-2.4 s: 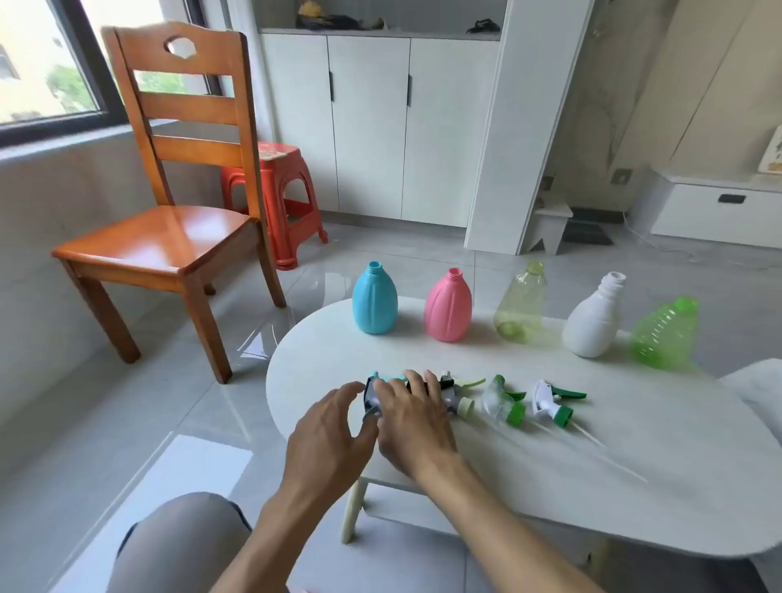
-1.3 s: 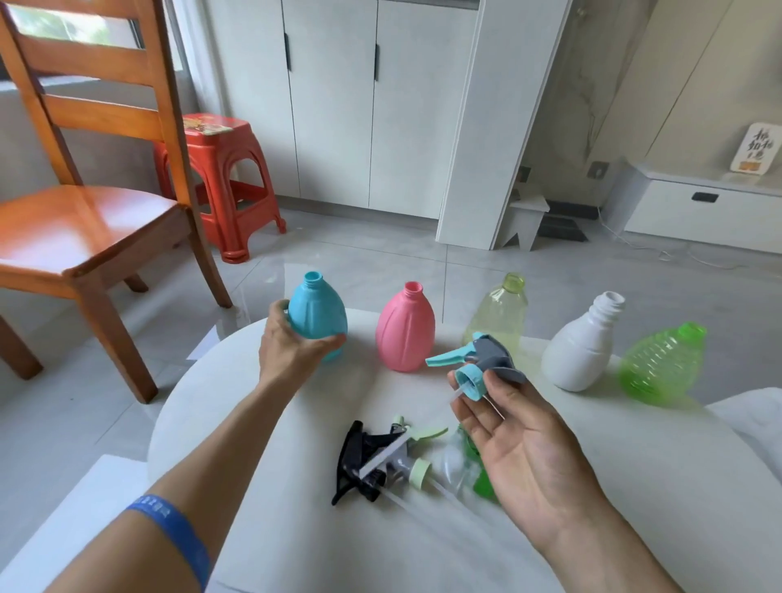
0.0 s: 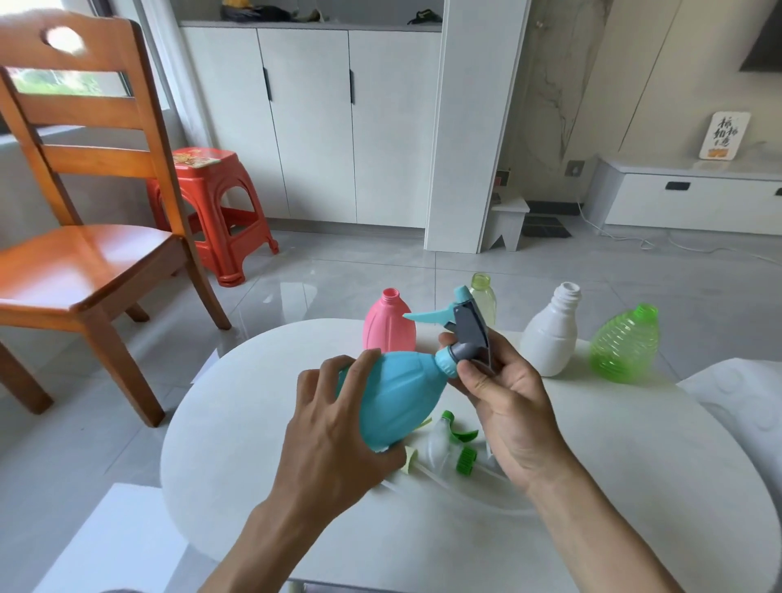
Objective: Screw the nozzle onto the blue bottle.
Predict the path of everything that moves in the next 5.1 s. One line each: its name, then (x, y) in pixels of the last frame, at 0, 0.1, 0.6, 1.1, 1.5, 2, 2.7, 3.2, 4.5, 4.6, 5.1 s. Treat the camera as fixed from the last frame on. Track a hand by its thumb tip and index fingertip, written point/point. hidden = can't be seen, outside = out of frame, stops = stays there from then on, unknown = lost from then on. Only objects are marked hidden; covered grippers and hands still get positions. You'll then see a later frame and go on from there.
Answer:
blue bottle: (397, 394) (398, 397) (400, 398) (404, 404) (412, 393) (416, 388) (414, 383) (412, 390) (424, 414) (423, 414) (420, 406)
gray and teal spray nozzle: (467, 325) (470, 326) (478, 327) (482, 332) (484, 324) (482, 315) (499, 317) (484, 322) (471, 326) (467, 335) (462, 329)
left hand: (400, 449)/(378, 357) (406, 451)/(381, 358) (407, 451)/(387, 353) (415, 462)/(388, 355) (421, 446)/(387, 349) (433, 437)/(387, 343) (432, 436)/(385, 334) (434, 444)/(392, 342) (457, 474)/(412, 354) (457, 473)/(416, 358) (447, 460)/(406, 358)
right hand: (457, 364)/(455, 326) (459, 364)/(456, 334) (463, 366)/(456, 336) (465, 369)/(461, 336) (465, 347)/(451, 342) (466, 345)/(436, 325) (459, 340)/(434, 321) (447, 353)/(439, 335) (465, 351)/(429, 343) (460, 356)/(425, 352) (451, 357)/(423, 347)

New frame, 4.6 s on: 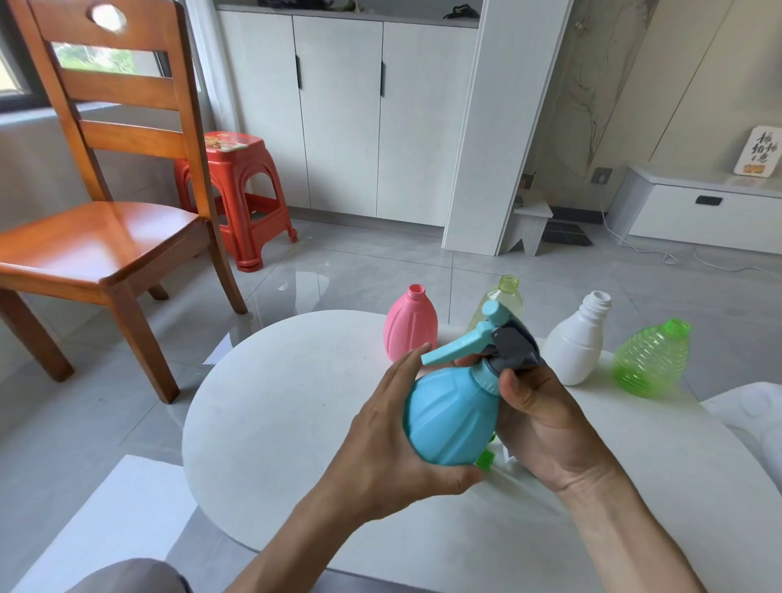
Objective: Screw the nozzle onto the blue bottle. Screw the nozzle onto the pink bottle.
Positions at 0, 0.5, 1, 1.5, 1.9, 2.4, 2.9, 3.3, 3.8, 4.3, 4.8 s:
blue bottle: (451, 413) (447, 404) (431, 391) (414, 396) (353, 334) (328, 315) stops
gray and teal spray nozzle: (507, 337) (501, 331) (487, 338) (462, 338) (358, 265) (325, 255) stops
pink bottle: (411, 323) (411, 323) (411, 323) (411, 323) (411, 323) (411, 323) (411, 323) (411, 323) (426, 318) (417, 325) (397, 368)
black spray nozzle: hidden hidden hidden hidden (367, 444) (367, 444) (363, 443) (380, 387) (563, 300) (575, 309) (573, 303)
left hand: (482, 475)/(445, 356) (471, 461)/(436, 355) (441, 447)/(416, 343) (440, 428)/(408, 346) (383, 350)/(347, 300) (354, 323)/(333, 286) (305, 378)/(294, 350) (353, 359)/(344, 320) (449, 338)/(392, 290) (428, 346)/(399, 300) (408, 404)/(382, 326)
right hand: (496, 358)/(458, 351) (488, 358)/(455, 346) (469, 359)/(454, 342) (415, 384)/(429, 354) (423, 388)/(427, 368) (420, 397)/(416, 386) (370, 458)/(382, 448) (386, 406)/(394, 378) (562, 322)/(542, 313) (552, 324)/(554, 305) (551, 325)/(551, 299)

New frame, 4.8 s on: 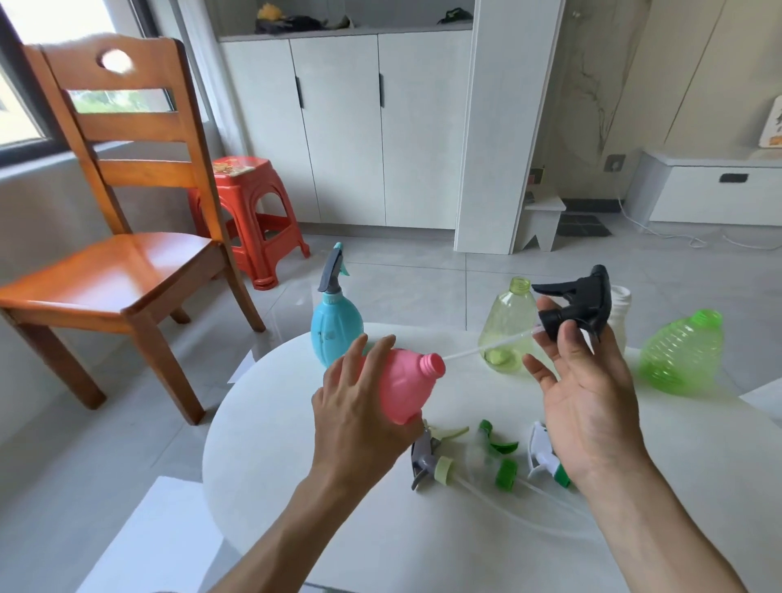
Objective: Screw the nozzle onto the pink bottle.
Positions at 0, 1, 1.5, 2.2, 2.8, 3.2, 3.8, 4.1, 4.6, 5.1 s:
pink bottle: (403, 383) (431, 374) (434, 378) (449, 377) (451, 377) (448, 382) (440, 375) (439, 371) (449, 377) (448, 378)
black spray nozzle: (585, 302) (505, 326) (499, 319) (509, 315) (511, 327) (484, 323) (506, 329) (497, 320) (514, 323) (506, 319)
left hand: (423, 416)/(390, 338) (448, 411)/(419, 337) (459, 418)/(428, 336) (498, 413)/(443, 337) (488, 416)/(448, 337) (482, 421)/(447, 335) (472, 411)/(428, 327) (470, 406)/(425, 325) (492, 413)/(440, 334) (480, 423)/(444, 330)
right hand: (564, 327)/(562, 299) (483, 356)/(469, 328) (484, 349)/(462, 329) (471, 338)/(472, 332) (465, 353)/(466, 326) (480, 351)/(478, 334) (471, 357)/(468, 335) (470, 352)/(457, 326) (463, 351)/(474, 343) (486, 343)/(466, 322)

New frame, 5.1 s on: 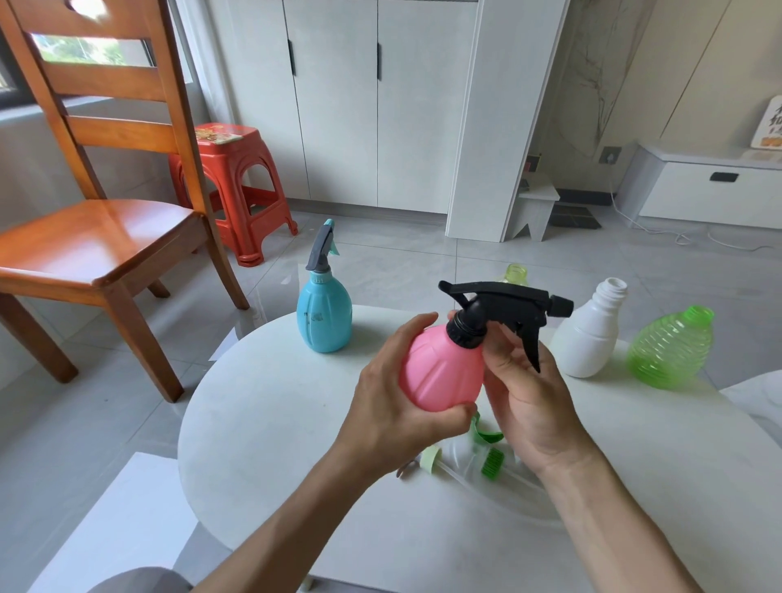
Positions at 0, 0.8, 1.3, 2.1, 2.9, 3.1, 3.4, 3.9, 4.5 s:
pink bottle: (442, 368) (447, 392) (451, 422) (455, 389) (447, 373) (447, 375) (450, 380) (453, 379) (402, 314)
black spray nozzle: (505, 308) (508, 332) (497, 346) (499, 303) (515, 306) (509, 302) (504, 298) (497, 296) (418, 245)
left hand: (472, 414)/(438, 317) (470, 432)/(458, 337) (461, 450)/(475, 368) (488, 447)/(455, 333) (467, 421)/(431, 314) (468, 424)/(440, 324) (476, 429)/(448, 331) (485, 428)/(449, 335) (377, 339)/(346, 289)
right hand: (483, 332)/(462, 309) (479, 342)/(460, 311) (482, 363)/(448, 332) (496, 346)/(469, 322) (490, 340)/(464, 309) (489, 344)/(466, 324) (479, 350)/(465, 333) (470, 339)/(463, 322) (399, 266)/(407, 265)

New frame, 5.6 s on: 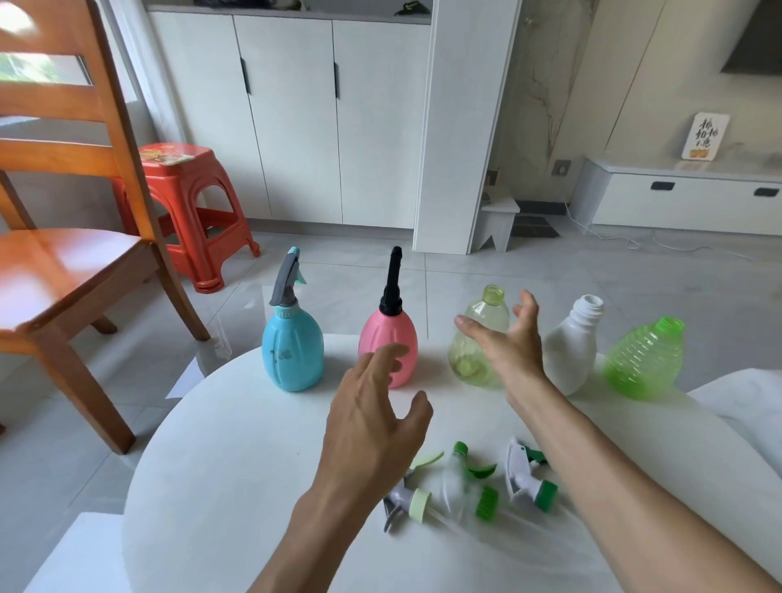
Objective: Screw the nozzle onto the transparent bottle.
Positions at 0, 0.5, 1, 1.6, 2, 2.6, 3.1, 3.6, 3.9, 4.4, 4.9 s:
transparent yellowish bottle: (479, 337) (523, 436) (436, 419) (398, 401) (418, 405) (423, 410) (438, 418) (464, 438) (484, 463) (478, 464) (491, 476)
gray and pale green spray nozzle: (401, 496) (401, 498) (402, 500) (579, 328) (711, 311) (690, 323) (650, 322) (524, 342) (537, 328) (529, 334) (530, 347)
left hand: (421, 395)/(411, 347) (519, 460)/(476, 340) (420, 441)/(392, 351) (397, 434)/(369, 346) (400, 440)/(376, 356) (394, 444)/(373, 362) (406, 449)/(390, 360) (430, 471)/(412, 373) (463, 489)/(442, 379) (464, 488)/(438, 376) (474, 498)/(449, 386)
right hand: (460, 319)/(507, 298) (479, 400)/(481, 357) (423, 507)/(427, 484) (566, 375)/(571, 355) (682, 335)/(672, 318) (665, 335)/(655, 320) (627, 344)/(621, 326) (502, 383)/(487, 353) (519, 373)/(500, 338) (513, 381)/(493, 344) (502, 390)/(487, 359)

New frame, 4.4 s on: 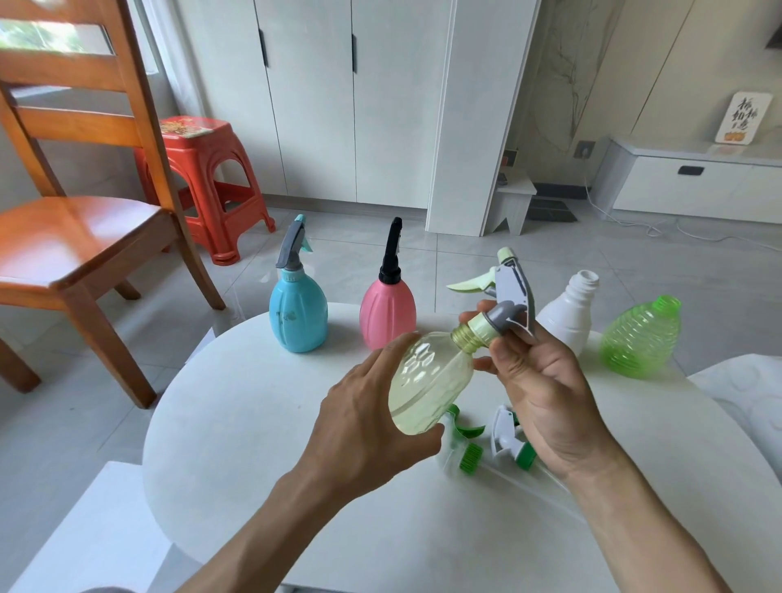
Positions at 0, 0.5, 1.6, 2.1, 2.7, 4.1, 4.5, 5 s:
transparent yellowish bottle: (429, 379) (436, 388) (438, 386) (437, 385) (440, 389) (440, 399) (439, 403) (436, 429)
gray and pale green spray nozzle: (510, 295) (507, 305) (520, 303) (512, 293) (504, 293) (487, 284) (487, 282) (492, 290)
left hand: (444, 435)/(426, 335) (451, 443)/(436, 344) (461, 441)/(451, 342) (458, 432)/(444, 341) (465, 434)/(453, 341) (467, 444)/(455, 348) (466, 448)/(453, 354) (453, 455)/(466, 395)
right hand: (492, 338)/(477, 305) (479, 344)/(470, 318) (474, 332)/(467, 321) (478, 324)/(454, 301) (486, 323)/(469, 306) (473, 326)/(456, 320) (483, 322)/(456, 324) (491, 323)/(457, 318)

